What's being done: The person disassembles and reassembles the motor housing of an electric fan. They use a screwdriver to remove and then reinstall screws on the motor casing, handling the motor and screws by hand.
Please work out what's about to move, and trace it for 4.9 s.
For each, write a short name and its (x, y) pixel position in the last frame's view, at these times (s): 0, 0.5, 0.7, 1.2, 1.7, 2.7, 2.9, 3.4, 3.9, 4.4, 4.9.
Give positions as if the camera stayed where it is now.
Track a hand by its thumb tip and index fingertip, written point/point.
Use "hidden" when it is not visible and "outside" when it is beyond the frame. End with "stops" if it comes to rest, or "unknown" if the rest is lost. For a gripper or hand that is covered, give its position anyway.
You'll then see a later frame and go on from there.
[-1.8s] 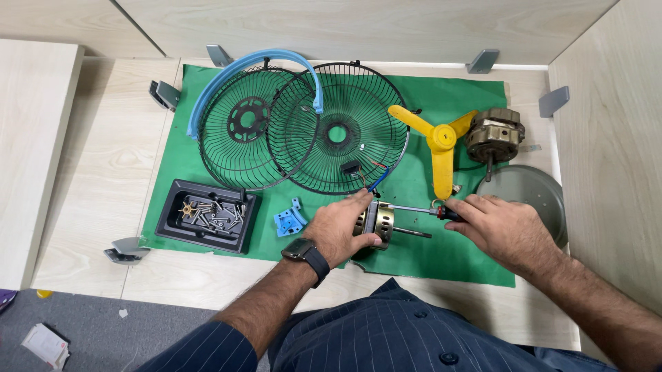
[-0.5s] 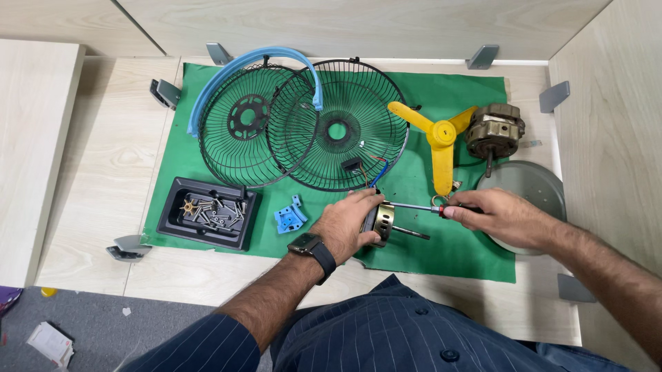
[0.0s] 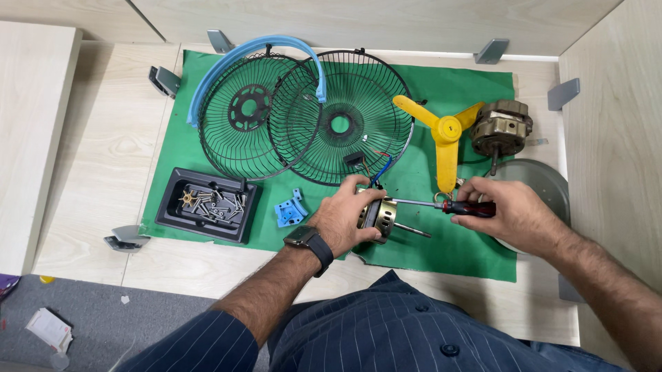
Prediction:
red and black screwdriver: (443, 206) (442, 207) (441, 207) (439, 214) (440, 209) (441, 210) (439, 213) (438, 206) (439, 207) (436, 207) (436, 219)
right hand: (453, 221)/(460, 202) (450, 208)/(449, 212) (448, 202)/(454, 219) (451, 220)/(451, 210) (446, 201)/(452, 219) (451, 219)/(455, 207) (443, 215)/(444, 224) (448, 219)/(454, 199) (442, 206)/(451, 210) (443, 222)/(453, 201) (441, 212)/(455, 233)

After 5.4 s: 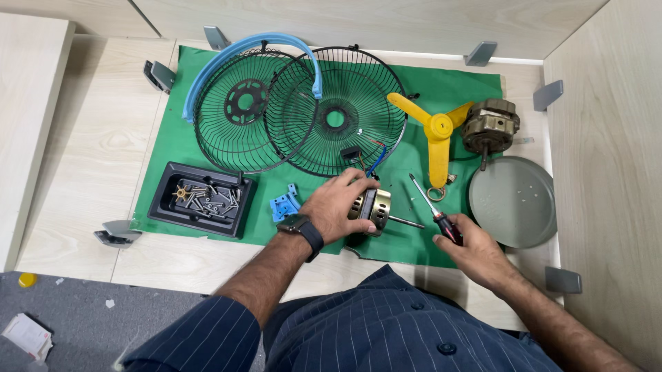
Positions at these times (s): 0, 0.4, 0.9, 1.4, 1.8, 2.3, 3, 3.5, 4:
red and black screwdriver: (437, 214) (424, 208) (420, 201) stops
long silver screw: hidden hidden hidden hidden hidden hidden (226, 192) (351, 203) (379, 210)
left hand: (373, 233)/(377, 184) (372, 236)/(382, 178) (369, 235)/(379, 178) (373, 229)/(363, 173) (288, 219)/(282, 198) (231, 212)/(225, 205) (221, 201)/(219, 202) (357, 210)/(351, 188) (384, 217)/(385, 202)
right hand: (435, 237)/(445, 226) (413, 237)/(437, 209) (411, 231)/(436, 207) (364, 246)/(370, 180) (371, 240)/(370, 189) (373, 243)/(369, 190) (368, 248)/(368, 191) (366, 237)/(357, 196) (385, 224)/(385, 215)

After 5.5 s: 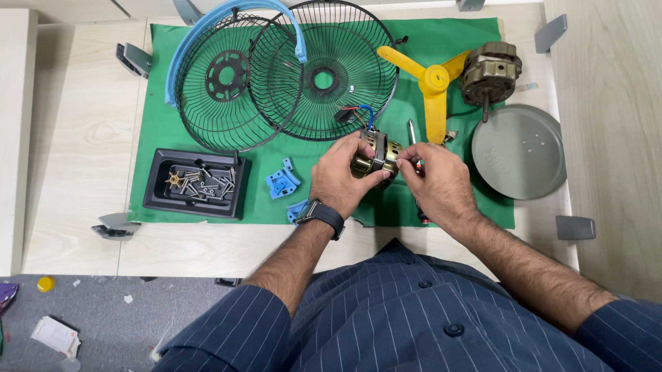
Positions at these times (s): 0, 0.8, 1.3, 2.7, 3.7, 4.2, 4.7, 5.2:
brass-colored fan motor: (378, 155) (375, 156) (376, 156) (384, 170) (373, 105) (401, 98) (416, 97) (432, 87)
left hand: (386, 175)/(367, 153) (383, 172)/(361, 156) (380, 172)/(361, 157) (375, 200)/(386, 135) (371, 95)/(361, 64) (400, 80)/(393, 42) (385, 41)/(407, 41) (438, 104)/(407, 22)
right hand: (401, 164)/(405, 160) (396, 166)/(400, 163) (393, 166)/(399, 160) (384, 203)/(400, 140) (407, 150)/(444, 65) (405, 159)/(427, 43) (416, 165)/(439, 53) (431, 129)/(442, 75)

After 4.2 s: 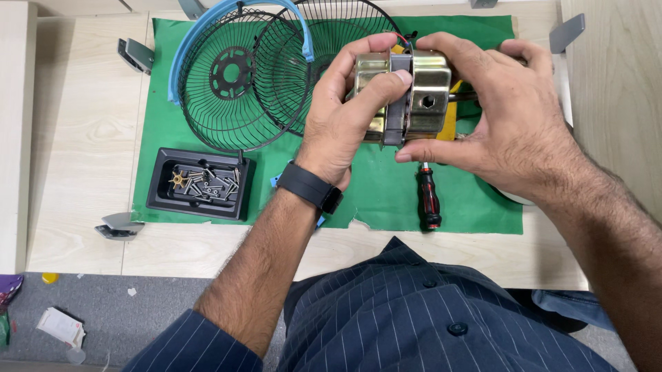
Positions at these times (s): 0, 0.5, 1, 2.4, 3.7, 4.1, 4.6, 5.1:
brass-colored fan motor: (399, 98) (415, 97) (431, 88) (322, 110) (329, 134) (330, 137) (336, 142) (356, 152)
left hand: (398, 80)/(392, 39) (378, 42)/(406, 39) (433, 108)/(406, 19) (316, 114)/(313, 74) (326, 137)/(315, 98) (327, 140)/(316, 104) (339, 148)/(318, 108) (371, 167)/(345, 119)
right hand: (403, 161)/(426, 41) (415, 168)/(439, 50) (430, 131)/(444, 73) (419, 225)/(406, 197) (403, 252)/(390, 239) (394, 258)/(381, 247) (408, 226)/(416, 215) (417, 214)/(427, 205)

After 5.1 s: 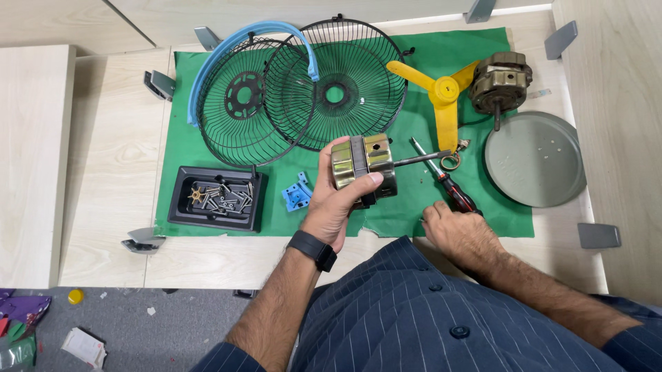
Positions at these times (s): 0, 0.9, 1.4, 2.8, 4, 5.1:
brass-colored fan motor: (362, 167) (362, 153) (384, 149) (395, 170) (406, 193) (410, 190)
long silver screw: hidden (445, 90) (395, 109) hidden hidden hidden
left hand: (377, 180)/(350, 138) (383, 176)/(346, 120) (405, 185)/(365, 115) (418, 208)/(376, 142) (398, 154)/(407, 170) (229, 216)/(223, 209)
right hand: (427, 227)/(437, 219) (459, 85)/(458, 76) (411, 107)/(411, 100) (378, 177)/(395, 136) (385, 212)/(409, 166) (385, 198)/(421, 168)

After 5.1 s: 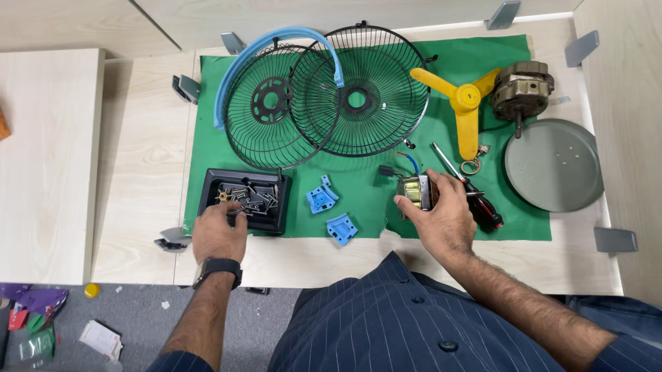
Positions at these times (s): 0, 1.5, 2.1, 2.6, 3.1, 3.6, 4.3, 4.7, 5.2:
brass-colored fan motor: (422, 193) (417, 192) (404, 199) (404, 196) (397, 200) (393, 205) (394, 205) (393, 208) (396, 201)
left hand: (244, 213)/(239, 206) (289, 193)/(292, 196) (379, 185)/(373, 186) (380, 183)/(372, 179) (387, 181)/(389, 176) (379, 187)/(384, 183) (381, 186)/(384, 183) (379, 189)/(387, 180) (385, 189)/(388, 181)
right hand: (398, 201)/(434, 172) (392, 202)/(431, 173) (382, 218)/(419, 176) (382, 219)/(418, 176) (388, 225)/(407, 171) (383, 232)/(402, 178) (383, 232)/(403, 178) (383, 236)/(403, 185) (386, 225)/(405, 176)

